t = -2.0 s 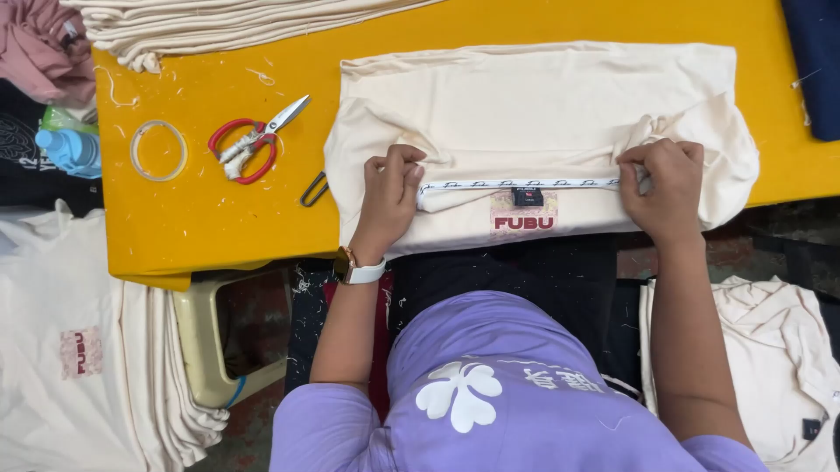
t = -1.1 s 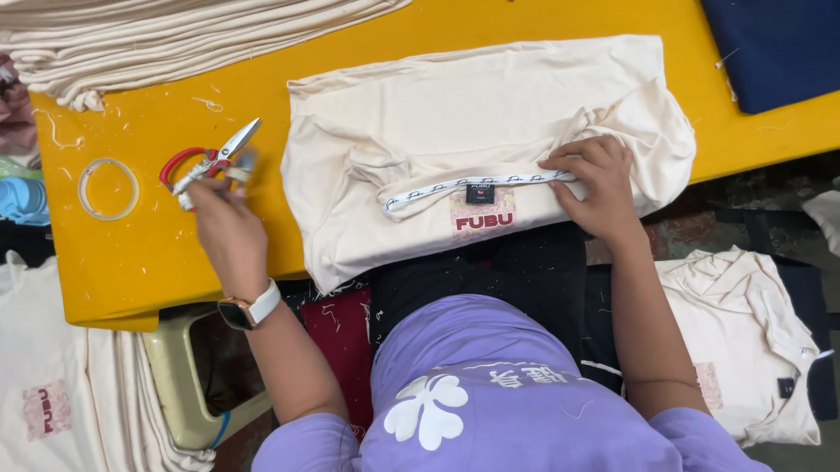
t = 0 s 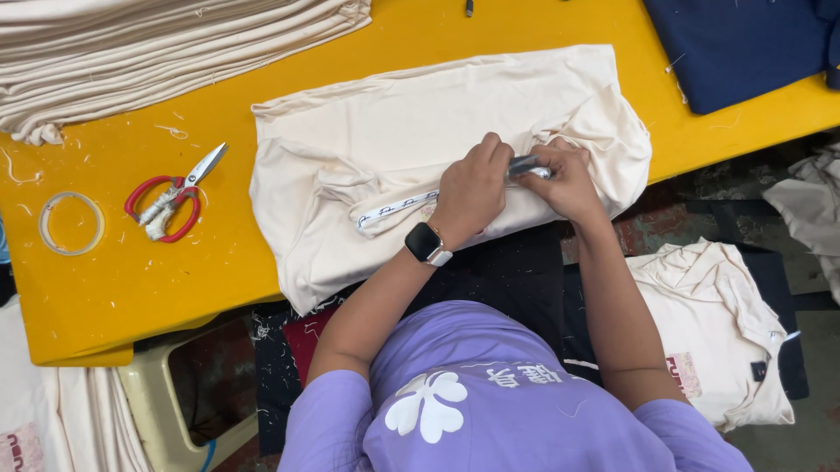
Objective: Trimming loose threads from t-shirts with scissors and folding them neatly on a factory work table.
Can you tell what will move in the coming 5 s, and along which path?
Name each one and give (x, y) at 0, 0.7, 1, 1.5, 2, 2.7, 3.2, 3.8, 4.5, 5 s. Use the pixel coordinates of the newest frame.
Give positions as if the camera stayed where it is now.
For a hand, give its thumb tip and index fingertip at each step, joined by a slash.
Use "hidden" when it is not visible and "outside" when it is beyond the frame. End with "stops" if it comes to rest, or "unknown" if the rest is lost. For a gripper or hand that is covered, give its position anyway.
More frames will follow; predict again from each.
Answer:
cream FUBU t-shirt: (449, 157) (452, 158) (451, 154) (448, 148) (448, 147) (445, 148) (445, 146) (443, 147) (423, 142) (420, 158)
black thread snips: (520, 165) (488, 137) (495, 169) (503, 176) (505, 171) (500, 165) (504, 168) (501, 169) (493, 172) (433, 81)
left hand: (497, 169)/(508, 160) (482, 144)/(489, 140) (503, 179)/(490, 162) (503, 183)/(493, 169) (505, 181)/(501, 163) (504, 177)/(500, 161) (506, 178)/(506, 163) (505, 182)/(502, 163) (513, 199)/(515, 173) (441, 82)/(433, 79)
right hand: (511, 179)/(516, 176) (514, 187)/(519, 183) (514, 190)/(516, 183) (512, 189)/(516, 184) (512, 189)/(518, 183) (510, 189)/(514, 183) (509, 188)/(513, 180) (511, 190)/(513, 182) (531, 102)/(546, 94) (529, 154)/(500, 142)

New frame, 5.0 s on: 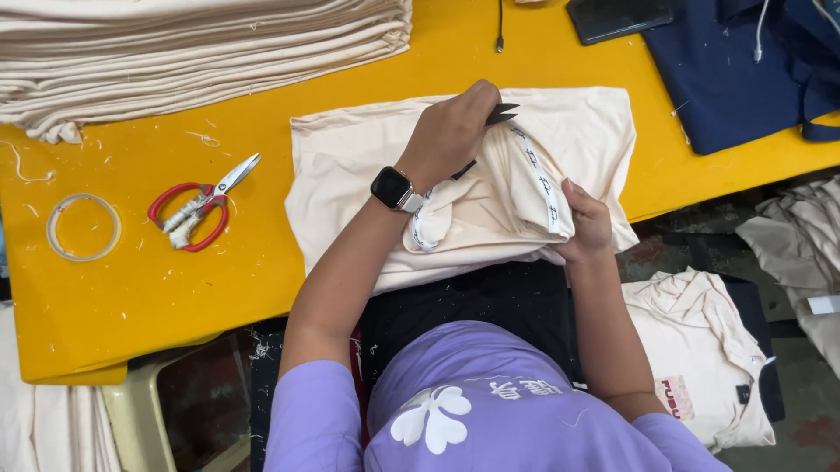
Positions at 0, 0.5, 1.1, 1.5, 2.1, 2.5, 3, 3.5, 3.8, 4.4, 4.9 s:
cream FUBU t-shirt: (462, 184) (471, 188) (491, 199) (493, 195) (490, 197) (519, 217) (488, 184) (487, 189) (485, 186) (481, 189) (475, 182)
black thread snips: (496, 114) (422, 135) (460, 218) (338, 220) (362, 219) (287, 217) (298, 104) (291, 160) stops
left hand: (496, 114)/(488, 112) (450, 137)/(412, 161) (458, 220)/(447, 202) (353, 223)/(340, 208) (373, 219)/(351, 215) (284, 189)/(273, 200) (291, 118)/(272, 105) (631, 160)/(591, 94) (602, 156)/(576, 121) (497, 190)/(495, 143) (505, 221)/(514, 190)
right hand: (564, 185)/(535, 172) (579, 172)/(546, 155) (477, 228)/(465, 226) (426, 203)/(424, 206) (584, 193)/(550, 192) (716, 195)/(776, 199) (672, 133)/(676, 145) (675, 108)/(681, 101) (720, 84)/(728, 82) (568, 161)/(551, 131) (520, 225)/(517, 189)

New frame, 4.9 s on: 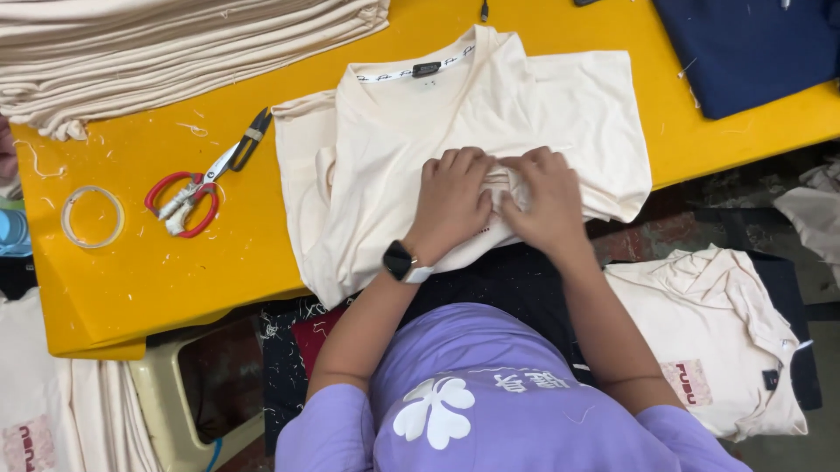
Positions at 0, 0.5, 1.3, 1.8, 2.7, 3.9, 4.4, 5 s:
red-handled scissors: (194, 193) (194, 193) (194, 193) (194, 193) (193, 189) (504, 231) (502, 230) (475, 202)
left hand: (485, 197)/(494, 164) (487, 215)/(481, 205) (430, 204)/(430, 165) (449, 231)/(468, 217) (200, 225)/(173, 210) (490, 266)/(494, 222) (488, 268)/(492, 231) (496, 231)/(492, 184)
right hand: (501, 201)/(499, 163) (609, 222)/(586, 188) (622, 218)/(601, 193) (646, 220)/(602, 171) (512, 197)/(548, 136) (543, 211)/(583, 164) (537, 210)/(581, 164) (545, 208)/(573, 168)

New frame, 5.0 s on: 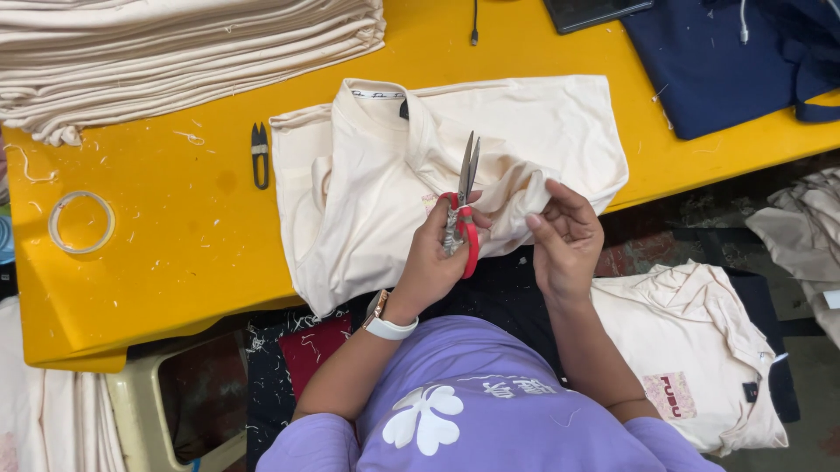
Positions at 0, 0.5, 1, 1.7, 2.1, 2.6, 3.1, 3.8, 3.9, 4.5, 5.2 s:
cream FUBU t-shirt: (440, 177) (450, 175) (470, 170) (445, 152) (452, 150) (450, 154) stops
red-handled scissors: (462, 210) (285, 167) (186, 213) (190, 235) (190, 235) (190, 235) (190, 235) (160, 245) (158, 248) (76, 195) (357, 186)
thin tape roll: (81, 222) (81, 222) (81, 222) (81, 222) (81, 222) (81, 222) (81, 222) (81, 222) (81, 222) (106, 183) (375, 172)
left hand: (482, 238)/(478, 193) (293, 195)/(271, 177) (216, 186)/(226, 181) (247, 141)/(245, 133) (202, 127)/(189, 129) (153, 141)/(115, 123) (116, 203)/(112, 199) (178, 256)/(151, 249) (176, 256)/(143, 252) (102, 199)/(89, 197) (394, 197)/(377, 188)
right hand: (528, 218)/(554, 181) (510, 227)/(527, 177) (661, 162)/(695, 149) (384, 80)/outside (315, 182)/(312, 121) (296, 190)/(301, 112) (344, 119)/(342, 109) (345, 129)/(340, 123) (345, 129)/(339, 123) (345, 119)/(338, 113) (389, 149)/(384, 153)

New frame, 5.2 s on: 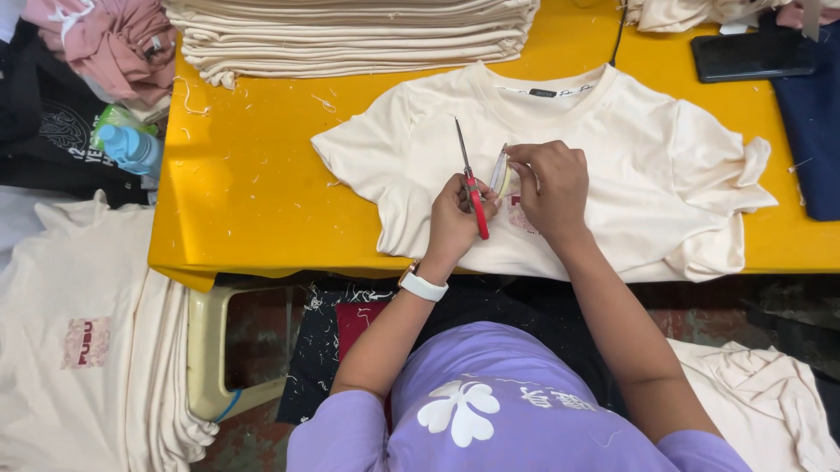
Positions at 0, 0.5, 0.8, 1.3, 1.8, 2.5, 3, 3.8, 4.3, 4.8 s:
cream FUBU t-shirt: (551, 177) (551, 177) (551, 177) (551, 177) (551, 177) (551, 177) (551, 177) (601, 187) (588, 189) (579, 193)
red-handled scissors: (470, 184) (432, 186) (438, 180) (395, 187) (327, 134) (213, 167) (218, 181) stops
black thread snips: hidden hidden hidden hidden hidden hidden hidden (389, 141) (389, 141) (359, 140)
thin tape roll: (500, 176) (494, 185) (487, 185) (390, 176) (283, 138) (283, 138) (284, 174) (284, 183) stops
left hand: (500, 203)/(484, 190) (410, 208)/(416, 184) (411, 192)/(426, 178) (417, 208)/(404, 189) (350, 160)/(328, 137) (225, 185)/(203, 181) (268, 181)/(256, 172) (464, 169)/(463, 171) (401, 214)/(400, 212) (353, 159)/(337, 143)
right hand: (515, 157)/(509, 160) (507, 163)/(507, 162) (500, 166)/(499, 166) (419, 164)/(415, 166) (420, 114)/(424, 111) (420, 158)/(418, 141) (425, 176)/(420, 142) (570, 295)/(572, 254) (566, 266)/(580, 266) (404, 142)/(399, 137)

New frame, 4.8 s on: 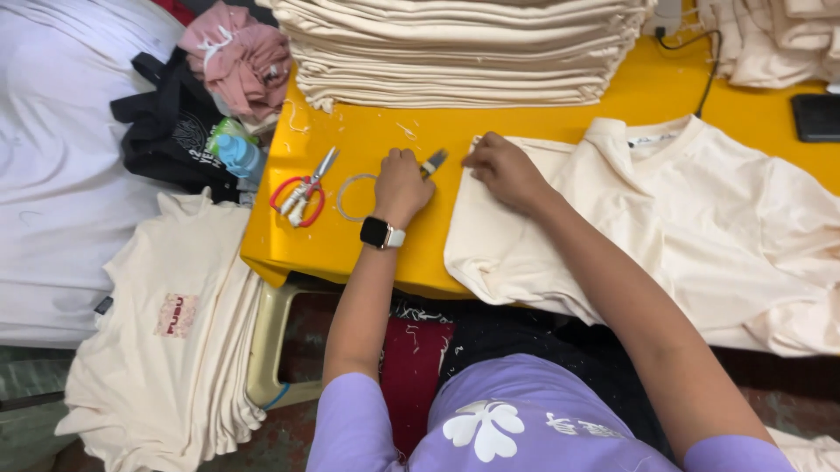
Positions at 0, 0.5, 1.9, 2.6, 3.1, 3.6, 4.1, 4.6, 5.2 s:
cream FUBU t-shirt: (643, 236) (638, 232) (633, 221) (702, 211) (658, 220) (662, 223) stops
black thread snips: (430, 164) (437, 163) (414, 173) stops
left hand: (423, 180)/(411, 165) (438, 163)/(430, 166) (448, 233)/(441, 227) (412, 206)/(426, 213) (402, 58)/(411, 75) (445, 224)/(443, 225) (578, 296)/(580, 288) (582, 275)/(567, 272) (523, 270)/(519, 262)
right hand: (472, 170)/(468, 164) (472, 160)/(474, 161) (789, 200)/(760, 195) unknown

